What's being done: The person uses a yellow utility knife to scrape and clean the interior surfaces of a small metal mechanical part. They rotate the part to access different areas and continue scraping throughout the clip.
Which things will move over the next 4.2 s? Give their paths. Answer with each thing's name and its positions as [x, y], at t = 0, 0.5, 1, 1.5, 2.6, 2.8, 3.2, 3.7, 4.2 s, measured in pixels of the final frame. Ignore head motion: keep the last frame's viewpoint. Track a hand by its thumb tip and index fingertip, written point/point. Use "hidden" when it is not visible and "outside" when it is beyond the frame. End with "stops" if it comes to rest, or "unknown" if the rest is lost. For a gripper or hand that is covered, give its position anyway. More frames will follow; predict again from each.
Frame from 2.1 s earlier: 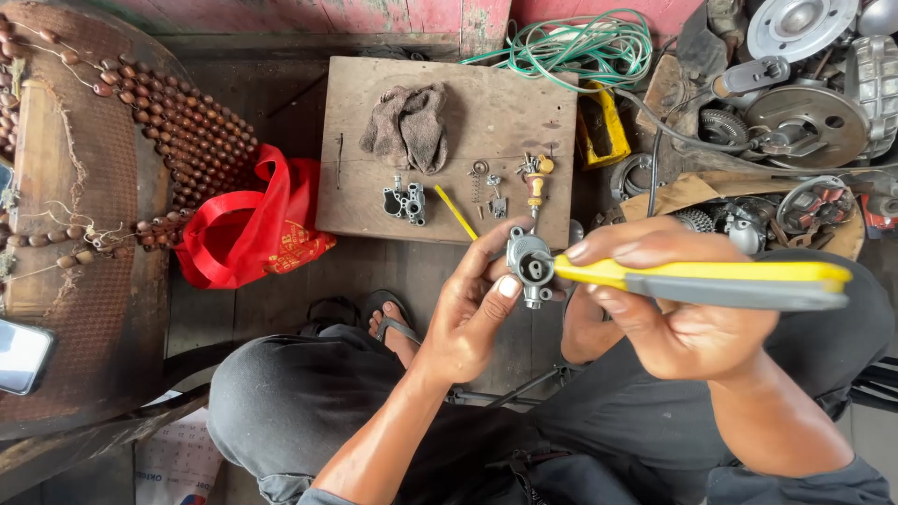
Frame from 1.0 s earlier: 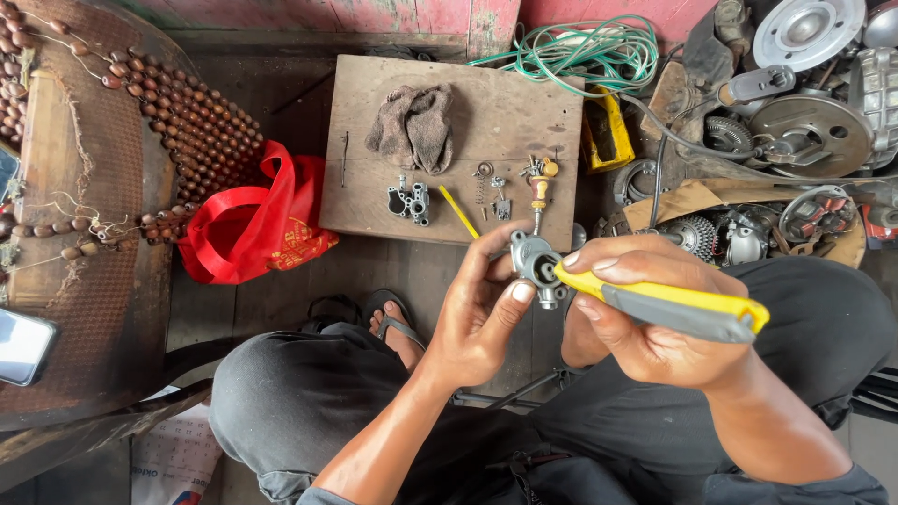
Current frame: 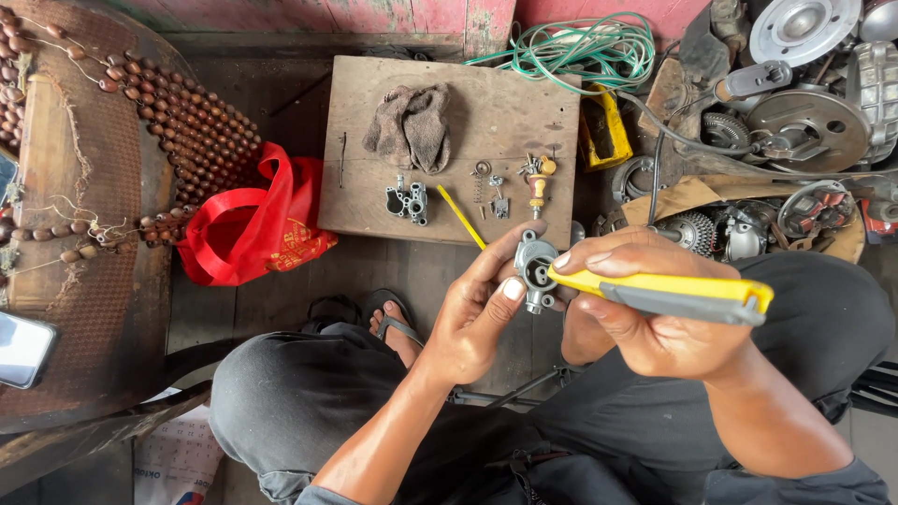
yellow and gray utility knife: [654, 290] [702, 286] [662, 297] [641, 299] [650, 301] [655, 299] [650, 306] [728, 288] [721, 293]
small round silver metal housing: [539, 269] [535, 273] [536, 269] [532, 268] [533, 270] [532, 268] [529, 267] [523, 276] [521, 292]
left hand: [521, 286]/[535, 225] [510, 282]/[541, 227] [521, 283]/[534, 224] [514, 280]/[529, 226] [516, 281]/[536, 227] [519, 280]/[530, 222] [516, 279]/[528, 221] [498, 277]/[542, 229] [491, 290]/[554, 244]
right hand: [589, 299]/[597, 263] [621, 296]/[631, 263] [589, 305]/[606, 266] [577, 301]/[590, 266] [579, 303]/[597, 272] [567, 310]/[599, 272] [562, 311]/[599, 272] [627, 300]/[669, 251] [632, 308]/[670, 257]

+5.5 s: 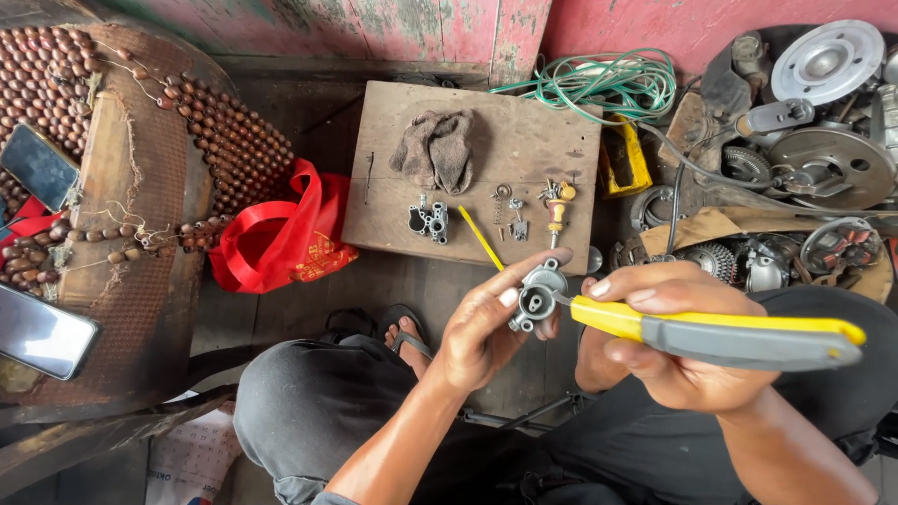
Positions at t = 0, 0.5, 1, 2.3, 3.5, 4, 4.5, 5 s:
yellow and gray utility knife: [706, 332] [653, 319] [646, 317] [727, 333] [627, 317] [729, 311] [691, 316] [673, 319]
small round silver metal housing: [539, 296] [545, 294] [547, 291] [531, 316] [531, 287] stops
left hand: [514, 294]/[563, 255] [524, 292]/[562, 255] [524, 292]/[560, 248] [507, 301]/[573, 275] [507, 285]/[547, 245] [497, 287]/[556, 257] [536, 309]/[536, 236] [541, 313]/[520, 279]
right hand: [622, 346]/[647, 301] [597, 329]/[602, 292] [578, 337]/[599, 289] [656, 343]/[696, 294] [569, 324]/[582, 293] [666, 318]/[704, 283] [619, 323]/[644, 287] [600, 322]/[625, 289]

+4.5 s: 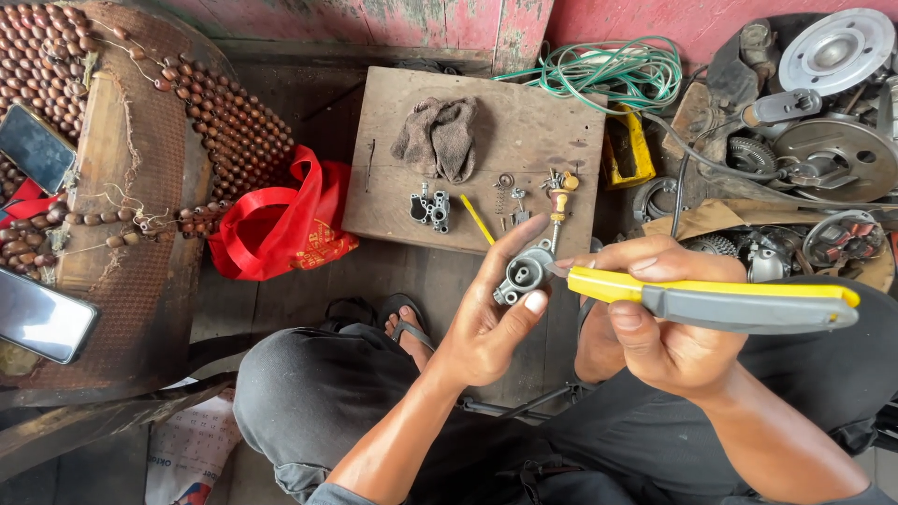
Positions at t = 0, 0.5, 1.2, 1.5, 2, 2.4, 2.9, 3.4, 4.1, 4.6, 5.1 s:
yellow and gray utility knife: [702, 300] [683, 304] [661, 315] [660, 316] [675, 313] [730, 307] [746, 321] [734, 317] [648, 309] [652, 307] [653, 303]
small round silver metal housing: [525, 274] [531, 275] [537, 276] [538, 277] [537, 277] [538, 277] [541, 287] [544, 282] [546, 271] stops
left hand: [542, 294]/[542, 221] [547, 299]/[525, 265] [555, 302]/[530, 265] [556, 303]/[528, 268] [553, 304]/[526, 272] [547, 305]/[535, 271] [548, 314]/[539, 275] [550, 311]/[541, 274] [558, 298]/[539, 259] [555, 298]/[535, 259] [553, 296]/[531, 258]
right hand: [627, 307]/[654, 271] [607, 306]/[634, 273] [593, 310]/[615, 284] [594, 312]/[616, 282] [604, 317]/[625, 281] [647, 304]/[683, 275] [666, 319]/[703, 288] [648, 318]/[667, 281] [588, 305]/[608, 279] stops

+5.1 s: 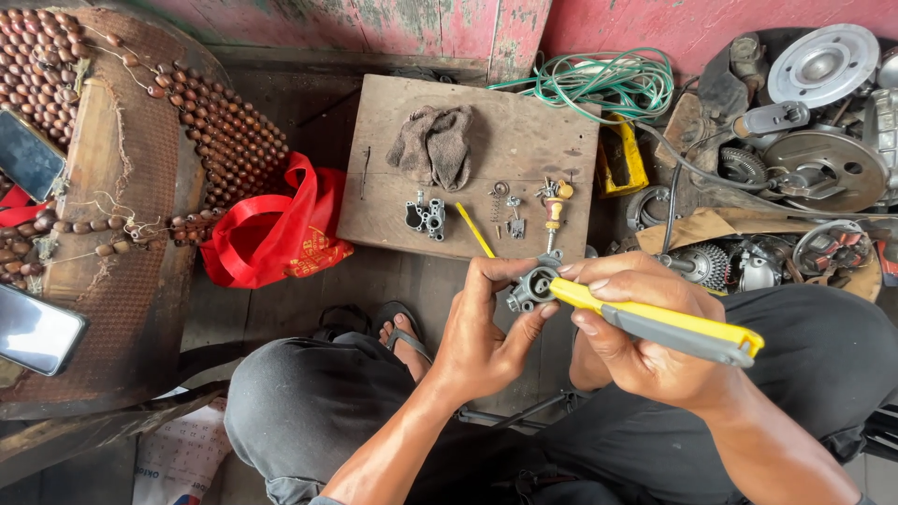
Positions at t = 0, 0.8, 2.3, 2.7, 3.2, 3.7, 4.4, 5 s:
yellow and gray utility knife: [648, 318] [737, 313] [675, 319] [676, 321] [667, 314] [671, 315] stops
right hand: [585, 318]/[604, 292] [653, 318]/[685, 283] [610, 315]/[624, 291] [609, 314]/[625, 294] [588, 303]/[591, 272] [593, 302]/[591, 275] [599, 301]/[596, 274] [602, 307]/[597, 278]

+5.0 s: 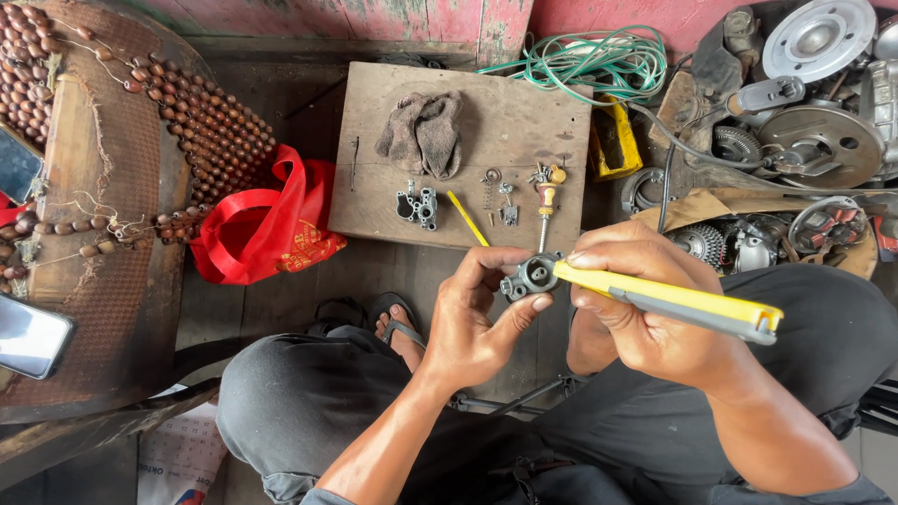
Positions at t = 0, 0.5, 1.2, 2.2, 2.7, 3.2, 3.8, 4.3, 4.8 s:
yellow and gray utility knife: [659, 296] [669, 299] [716, 263] [741, 289] [658, 312] [643, 308] [641, 299] stops
left hand: [547, 301]/[527, 260] [546, 300]/[531, 260] [542, 304]/[537, 259] [539, 307]/[539, 261] [549, 298]/[530, 259] [542, 298]/[522, 256] [542, 297]/[517, 258] [542, 296]/[517, 257] [530, 293]/[508, 259]
right hand: [587, 294]/[582, 264] [592, 292]/[585, 265] [622, 282]/[621, 248] [640, 298]/[634, 259] [585, 300]/[580, 271] [574, 294]/[571, 269] [570, 287]/[569, 260] [563, 293]/[563, 264] [561, 290]/[568, 260]

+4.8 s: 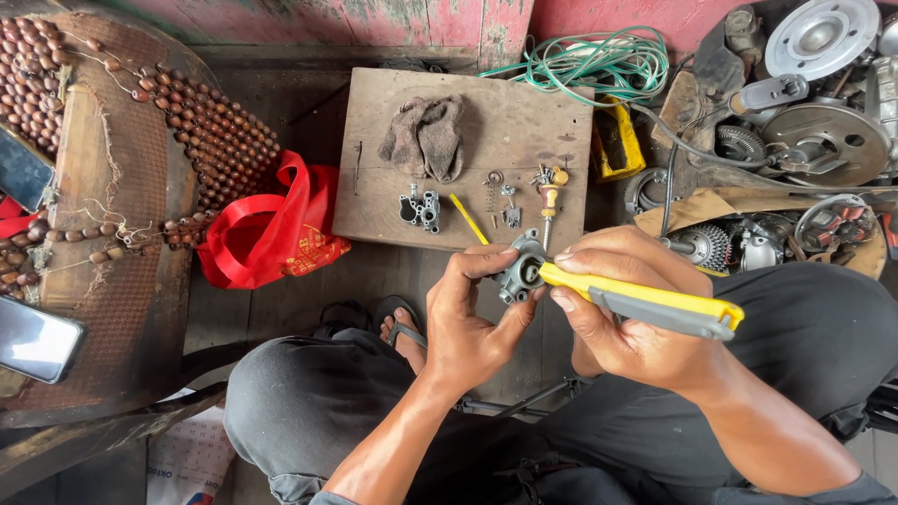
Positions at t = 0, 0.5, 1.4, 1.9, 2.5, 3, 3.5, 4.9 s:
yellow and gray utility knife: [636, 299] [628, 302] [627, 304] [622, 298] [622, 302] [717, 301] [724, 296] [725, 346]
small round silver metal housing: [525, 268] [522, 267] [519, 263] [513, 256] [518, 259] [514, 258] [523, 275] [530, 294]
left hand: [532, 293]/[509, 260] [537, 292]/[509, 255] [531, 286]/[503, 253] [525, 282]/[496, 249] [530, 284]/[500, 249] [527, 284]/[498, 248] [535, 304]/[509, 263] [542, 328]/[514, 282]
right hand: [561, 291]/[568, 261] [555, 297]/[557, 264] [551, 293]/[559, 261] [552, 290]/[559, 256] [552, 291]/[562, 258] [616, 295]/[619, 256] [622, 290]/[628, 253] [631, 333]/[649, 297]

